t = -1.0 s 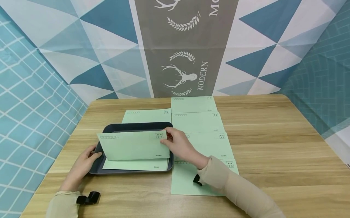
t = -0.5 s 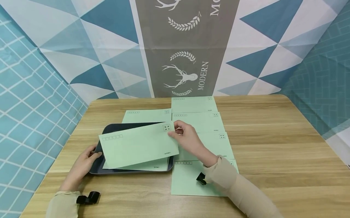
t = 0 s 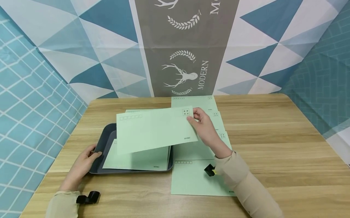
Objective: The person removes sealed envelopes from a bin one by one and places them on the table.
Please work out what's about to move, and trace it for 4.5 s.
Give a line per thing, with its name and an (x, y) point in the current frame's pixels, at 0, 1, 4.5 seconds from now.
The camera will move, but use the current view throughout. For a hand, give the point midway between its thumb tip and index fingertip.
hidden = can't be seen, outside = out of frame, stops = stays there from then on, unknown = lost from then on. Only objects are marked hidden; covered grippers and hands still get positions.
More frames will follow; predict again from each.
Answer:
light green envelope: (156, 129) (195, 101) hidden
right hand: (184, 115) (225, 99) unknown

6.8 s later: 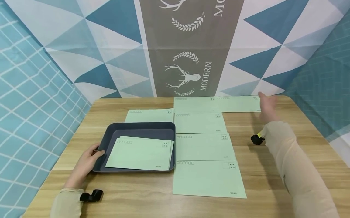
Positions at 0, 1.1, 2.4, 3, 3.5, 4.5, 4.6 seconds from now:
light green envelope: (139, 154) (139, 154) (139, 153) (139, 154) (137, 153) (140, 142) (146, 137)

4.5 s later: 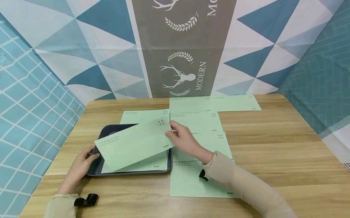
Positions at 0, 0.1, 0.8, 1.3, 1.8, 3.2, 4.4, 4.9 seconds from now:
light green envelope: (136, 144) (142, 139) (175, 118) (201, 109) (226, 107) (248, 120) (245, 121) (245, 122)
right hand: (163, 134) (169, 129) (200, 112) (224, 111) (249, 107) (273, 119) (254, 113) (203, 116)

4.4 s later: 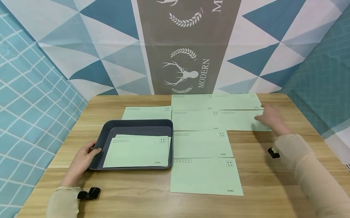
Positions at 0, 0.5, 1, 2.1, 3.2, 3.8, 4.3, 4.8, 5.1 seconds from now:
light green envelope: (137, 151) (137, 151) (137, 151) (137, 151) (136, 149) (133, 148) (128, 151) (139, 143) (150, 136)
right hand: (257, 112) (205, 114) (164, 133) (155, 148) (154, 144) (154, 137) (155, 134) (160, 132) (178, 124)

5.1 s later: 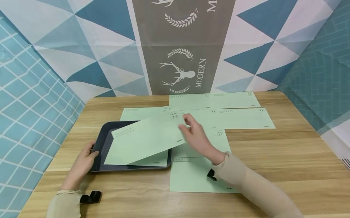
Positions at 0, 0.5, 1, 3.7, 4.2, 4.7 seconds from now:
light green envelope: (149, 136) (187, 123) (220, 123) hidden (257, 143) (257, 143)
right hand: (176, 123) (215, 114) (247, 118) unknown

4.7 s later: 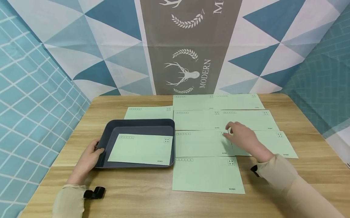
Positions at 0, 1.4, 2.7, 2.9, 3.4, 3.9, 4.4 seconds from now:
light green envelope: (142, 149) (141, 149) (136, 152) (134, 154) (131, 157) (137, 147) (160, 144)
right hand: (223, 133) (160, 145) (160, 146) (159, 149) (157, 149) (165, 136) (188, 131)

